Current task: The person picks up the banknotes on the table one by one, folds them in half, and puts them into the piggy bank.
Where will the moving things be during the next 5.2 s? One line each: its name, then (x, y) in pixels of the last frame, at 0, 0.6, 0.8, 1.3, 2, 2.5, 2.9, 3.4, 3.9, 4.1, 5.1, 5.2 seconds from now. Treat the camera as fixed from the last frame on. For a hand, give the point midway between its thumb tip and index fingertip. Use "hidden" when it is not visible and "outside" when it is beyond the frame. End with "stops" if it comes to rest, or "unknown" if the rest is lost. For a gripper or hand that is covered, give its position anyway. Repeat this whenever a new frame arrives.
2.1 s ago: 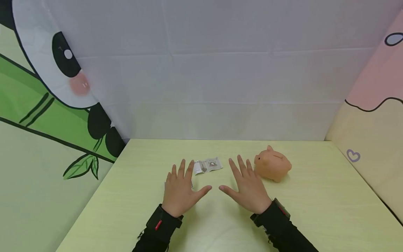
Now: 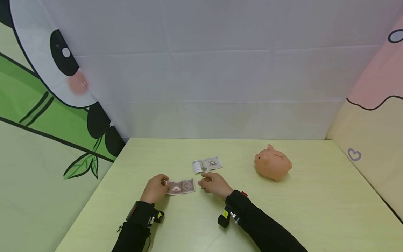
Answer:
reddish-brown banknote: (180, 187) (190, 188) (192, 187) (195, 185) (209, 180) (219, 174) (223, 171) (226, 169) (227, 168) stops
left hand: (163, 182) (173, 182) (176, 182) (176, 179) (188, 181) (197, 173) (202, 171) (204, 169) (205, 171) (205, 170) (214, 170) (215, 170)
right hand: (194, 178) (196, 180) (196, 182) (201, 181) (217, 176) (227, 172) (233, 169) (236, 167) (236, 167) (235, 168) (229, 165) (227, 166)

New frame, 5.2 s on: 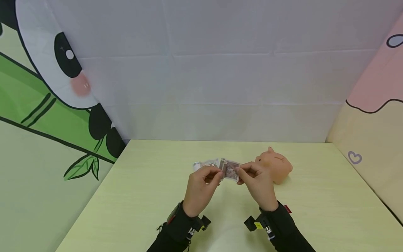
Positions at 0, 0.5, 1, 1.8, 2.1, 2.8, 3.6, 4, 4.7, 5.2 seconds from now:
reddish-brown banknote: (229, 169) (225, 172) (224, 171) (226, 164) (227, 161) (235, 160) (231, 166) (231, 167) (229, 166) (233, 159)
left hand: (218, 174) (220, 177) (222, 177) (228, 174) (230, 172) (224, 157) (223, 165) (222, 165) (220, 164) (221, 157)
right hand: (230, 170) (224, 173) (223, 174) (225, 169) (227, 166) (236, 158) (234, 164) (233, 164) (230, 167) (234, 161)

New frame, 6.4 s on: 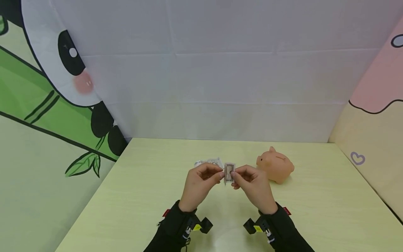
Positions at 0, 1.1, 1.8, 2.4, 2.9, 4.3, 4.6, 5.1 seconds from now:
reddish-brown banknote: (229, 173) (222, 182) (221, 182) (220, 182) (221, 182) (223, 185) stops
left hand: (217, 172) (214, 179) (213, 179) (213, 179) (214, 180) (217, 180) stops
right hand: (226, 174) (219, 183) stops

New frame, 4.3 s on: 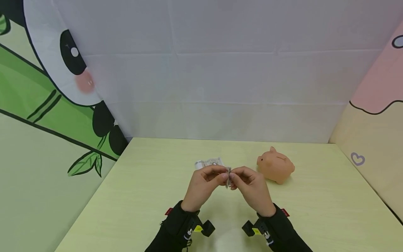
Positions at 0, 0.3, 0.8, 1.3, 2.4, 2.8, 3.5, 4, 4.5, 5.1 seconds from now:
reddish-brown banknote: (229, 177) (228, 178) (229, 176) (227, 174) (222, 182) (222, 182) (220, 184) (220, 184) (222, 181) (224, 180)
left hand: (222, 172) (223, 173) (224, 171) (223, 170) (217, 179) (217, 179) (215, 179) (215, 178) (217, 176) (219, 174)
right hand: (224, 176) (224, 177) (224, 174) (222, 176) (217, 187) (216, 188) (224, 181) (250, 164) (269, 156) (270, 160)

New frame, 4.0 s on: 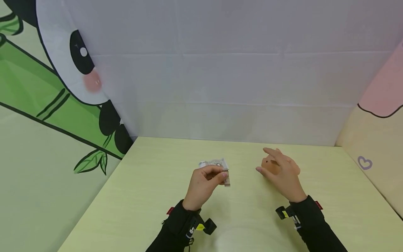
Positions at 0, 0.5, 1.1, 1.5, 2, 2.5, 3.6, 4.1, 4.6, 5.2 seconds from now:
reddish-brown banknote: (227, 178) (229, 176) (231, 174) (231, 174) (230, 174) (231, 174) (228, 180) (226, 184) (223, 187) (223, 188)
pink piggy bank: (281, 167) (281, 167) (281, 162) (280, 163) (276, 165) (270, 168) (249, 189) (239, 198) (231, 205) (227, 208)
left hand: (221, 173) (223, 170) (225, 169) (225, 169) (225, 169) (226, 169) (223, 174) (220, 177) (218, 181) (218, 182)
right hand: (255, 159) (272, 153) (273, 157) (270, 159) (264, 162) (258, 166) (240, 185) (231, 194) (223, 202) (218, 204)

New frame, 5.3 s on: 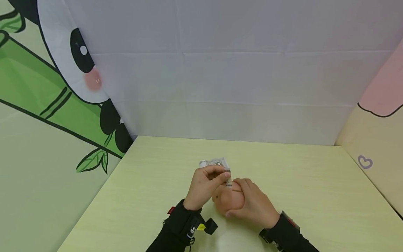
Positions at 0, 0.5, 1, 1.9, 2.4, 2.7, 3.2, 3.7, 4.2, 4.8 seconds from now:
reddish-brown banknote: (228, 178) (229, 179) (231, 175) (234, 173) (233, 179) (237, 177) (244, 178) (243, 183) (241, 186) (239, 188)
left hand: (224, 173) (224, 174) (227, 172) (228, 169) (225, 174) (224, 173) (220, 178) (224, 189) (227, 193) (228, 193)
right hand: (223, 196) (228, 182) (226, 174) (228, 173) (228, 179) (231, 177) (238, 180) (237, 184) (234, 186) (232, 188)

